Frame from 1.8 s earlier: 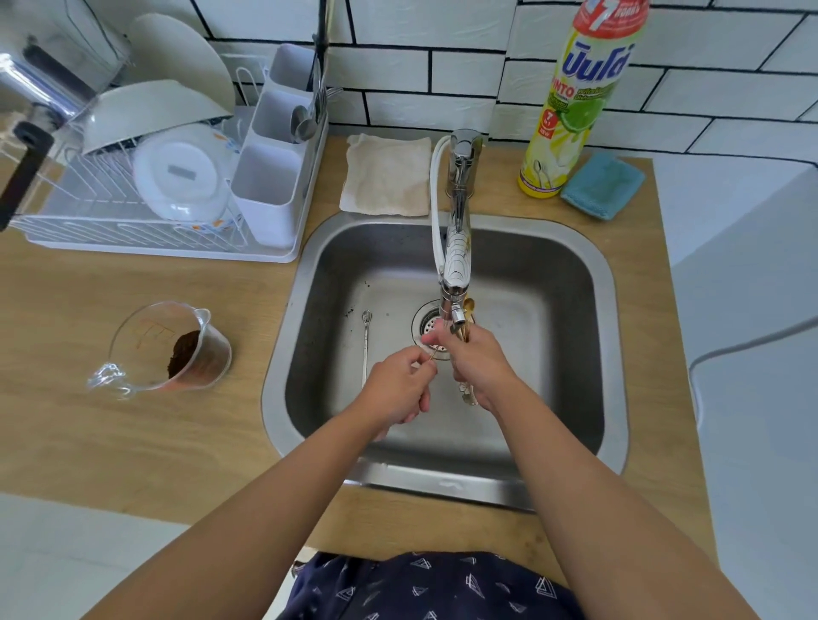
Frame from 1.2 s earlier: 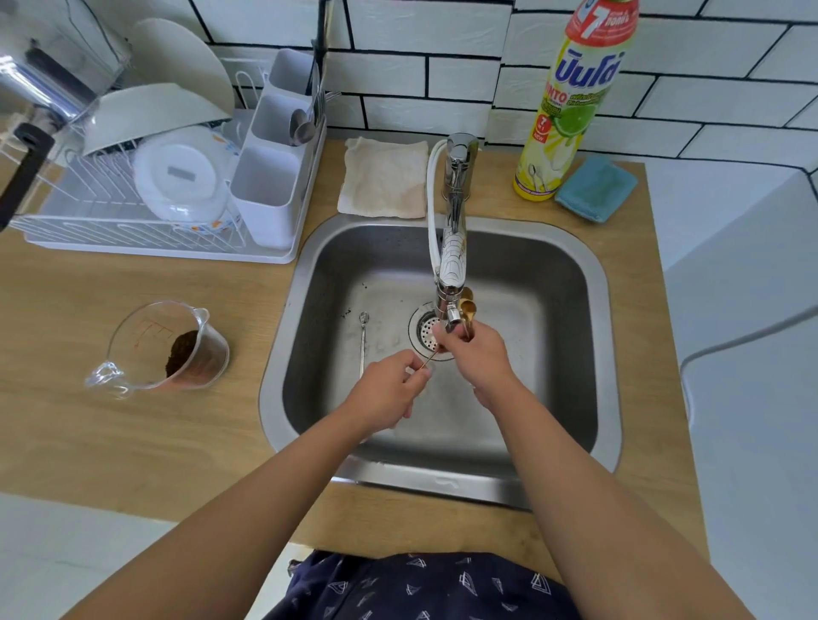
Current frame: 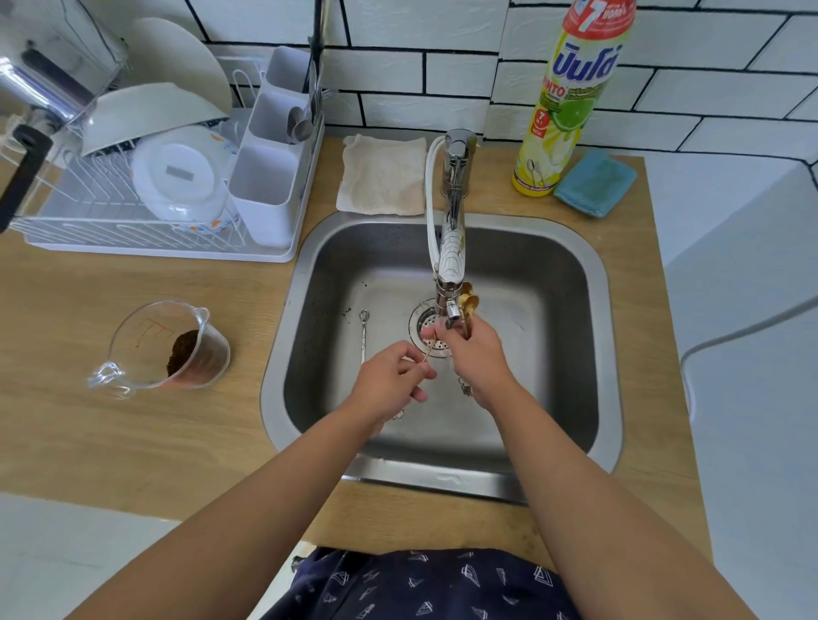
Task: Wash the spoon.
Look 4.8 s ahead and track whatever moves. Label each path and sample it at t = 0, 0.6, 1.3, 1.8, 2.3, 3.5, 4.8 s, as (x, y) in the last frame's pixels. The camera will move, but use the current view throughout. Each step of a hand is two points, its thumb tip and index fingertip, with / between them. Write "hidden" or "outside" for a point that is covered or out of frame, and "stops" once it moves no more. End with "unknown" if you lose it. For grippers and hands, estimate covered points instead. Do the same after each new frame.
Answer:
bunch of gold and silver spoons: (467, 335) (516, 321) (516, 322) (502, 328) (475, 335) (487, 327) (475, 329)
small gold spoon: (421, 360) (474, 323) (467, 328) (459, 330) (441, 334) (446, 337) (451, 345)
left hand: (423, 361)/(423, 363) (467, 325)/(459, 338) (461, 335)/(439, 351) (443, 323)/(461, 348) (429, 339)/(434, 354) (431, 369)/(416, 383) (439, 363)/(444, 359)
right hand: (439, 324)/(436, 325) (499, 299)/(483, 313) (492, 298)/(490, 315) (472, 304)/(474, 320) (439, 326)/(446, 330) (446, 319)/(460, 308) (457, 311)/(441, 316)

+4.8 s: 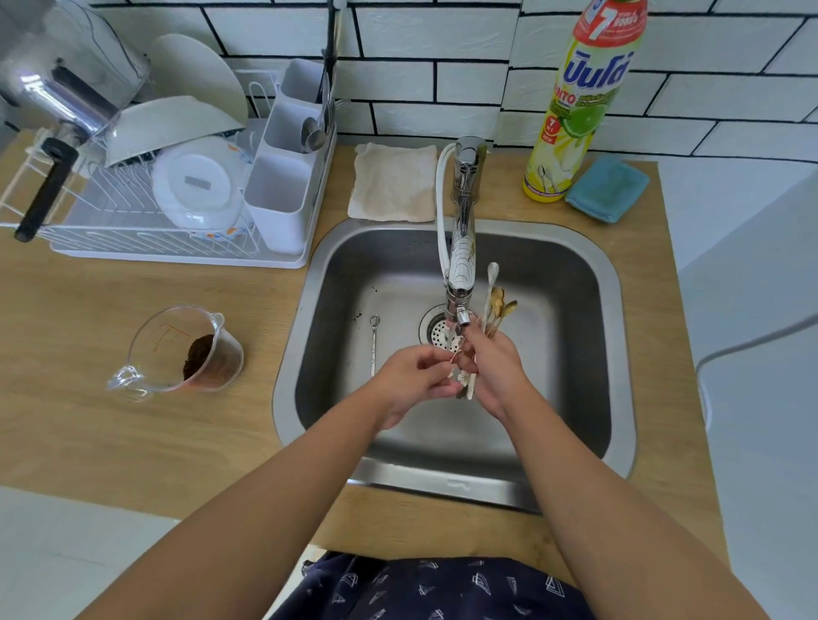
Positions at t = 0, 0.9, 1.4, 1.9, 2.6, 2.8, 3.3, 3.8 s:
bunch of gold and silver spoons: (484, 335) (506, 353) (478, 362) (479, 340) (475, 355) (472, 359) (476, 357) (482, 353)
slim silver spoon: (373, 352) (392, 363) (422, 366) (428, 369) (432, 379) (425, 378) (424, 371) (426, 369)
left hand: (448, 369)/(453, 365) (387, 374)/(381, 375) (425, 364)/(421, 377) (428, 375)/(425, 380) (431, 375)/(429, 383) (427, 375)/(427, 383) (427, 363)/(429, 387) (430, 370)/(430, 386)
right hand: (467, 317)/(451, 321) (493, 325)/(481, 325) (435, 347)/(457, 330) (461, 328)/(451, 342) (441, 338)/(445, 342) (439, 338)/(438, 348) (442, 338)/(442, 349) (460, 325)/(454, 338)

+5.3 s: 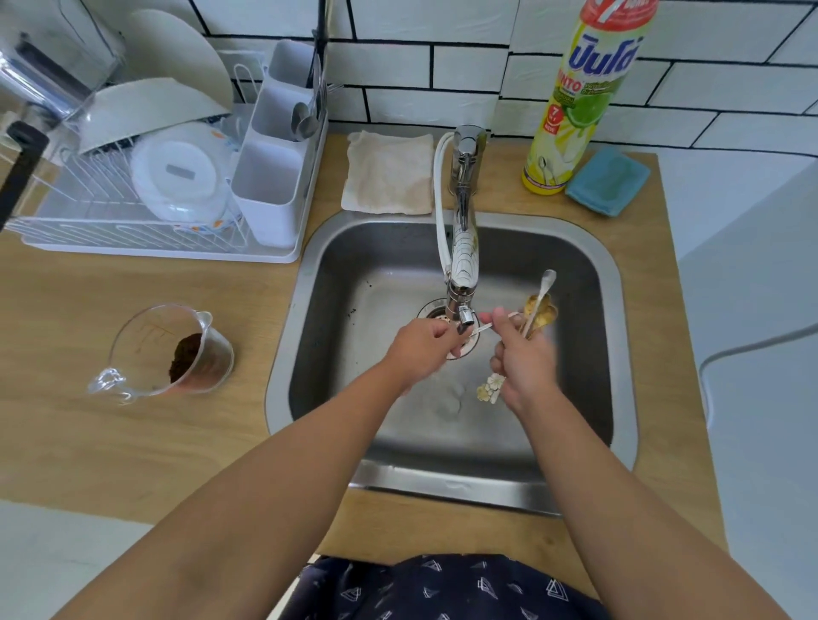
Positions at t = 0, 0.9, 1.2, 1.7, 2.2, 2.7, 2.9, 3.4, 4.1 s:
bunch of gold and silver spoons: (518, 343) (482, 351) (479, 350) (512, 343) (476, 354) (483, 340) (476, 355) (472, 355) (487, 339)
slim silver spoon: (478, 330) (428, 358) (422, 355) (460, 335) (436, 353) (427, 370) (417, 371) (415, 371) (466, 368)
left hand: (469, 323)/(461, 356) (425, 352)/(423, 374) (419, 346)/(412, 372) (456, 325)/(451, 353) (435, 342)/(443, 362) (424, 374)/(415, 392) (413, 376)/(397, 391) (405, 376)/(413, 394) (468, 365)/(447, 363)
right hand: (492, 314)/(489, 322) (453, 331)/(449, 340) (451, 330)/(441, 334) (490, 313)/(478, 319) (440, 337)/(450, 339) (461, 321)/(451, 328) (453, 322)/(438, 323) (442, 325)/(434, 335) (479, 308)/(473, 335)

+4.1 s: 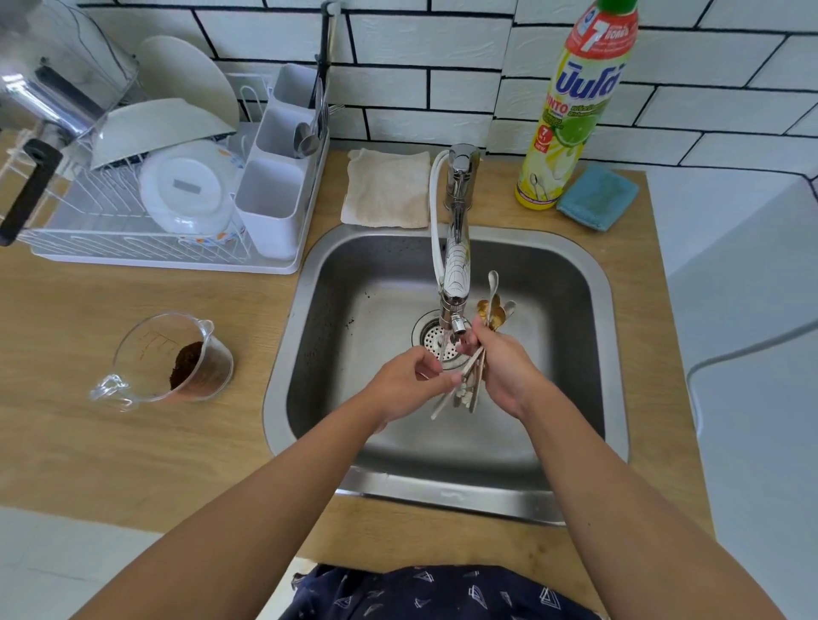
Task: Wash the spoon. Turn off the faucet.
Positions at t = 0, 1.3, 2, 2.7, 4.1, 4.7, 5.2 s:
bunch of gold and silver spoons: (481, 349) (419, 382) (418, 384) (417, 378) (495, 334) (413, 375) (377, 365)
left hand: (461, 374)/(441, 372) (425, 386)/(426, 399) (425, 384)/(435, 399) (421, 384)/(436, 390) (479, 322)/(478, 355) (427, 383)/(425, 400) (386, 366)/(385, 381)
right hand: (473, 318)/(467, 344) (439, 337)/(435, 347) (436, 341)/(446, 345) (445, 334)/(434, 330) (516, 309)/(521, 302) (443, 322)/(429, 319) (474, 338)/(489, 345)

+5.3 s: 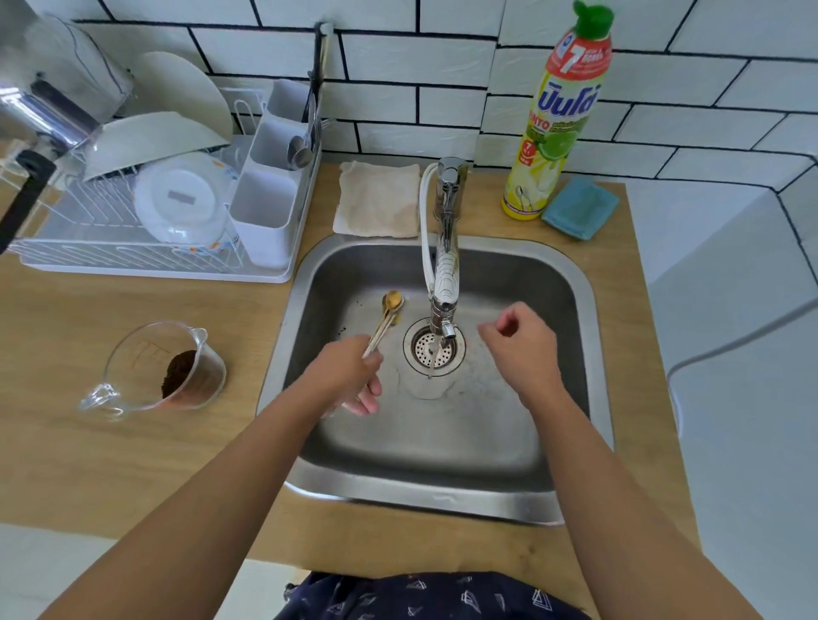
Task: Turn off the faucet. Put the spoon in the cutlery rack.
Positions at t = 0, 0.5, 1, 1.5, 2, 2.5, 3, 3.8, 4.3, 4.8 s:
bunch of gold and silver spoons: (369, 348) (391, 367) (389, 372) (350, 380) (352, 356) (350, 343) (358, 344) (353, 345) (356, 347) (448, 384)
left hand: (376, 352)/(377, 363) (375, 380)/(390, 363) (387, 373)/(375, 375) (345, 380)/(346, 377) (342, 373)/(343, 363) (335, 358)/(336, 344) (353, 353)/(349, 351) (347, 355)/(346, 356) (347, 362)/(346, 366) (456, 401)/(460, 412)
right hand: (483, 326)/(498, 334) (459, 329)/(457, 336) (456, 337)/(447, 346) (484, 376)/(484, 361) (475, 386)/(486, 376) (487, 255)/(477, 227) (467, 258)/(454, 209) (477, 365)/(490, 361) (483, 360)/(485, 357) (458, 354)/(448, 367)

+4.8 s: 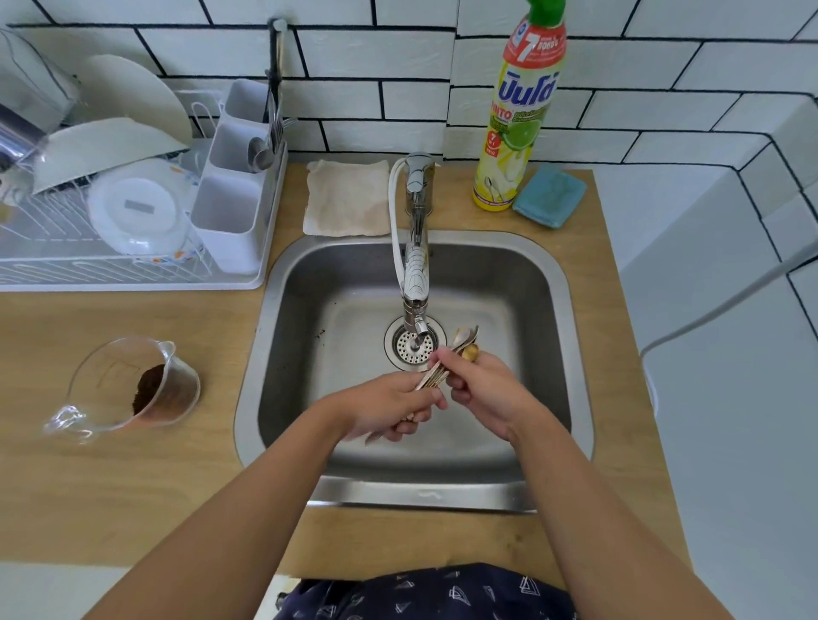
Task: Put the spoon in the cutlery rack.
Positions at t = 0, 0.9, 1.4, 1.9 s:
bunch of gold and silver spoons: (428, 380) (467, 373) (332, 57) (259, 174)
left hand: (436, 396)/(442, 407) (361, 340)/(406, 350) (102, 140)/(166, 144) (165, 130)/(202, 132)
right hand: (436, 349)/(427, 363) (472, 353)/(448, 364) (322, 17)/(293, 65) (245, 180)/(248, 194)

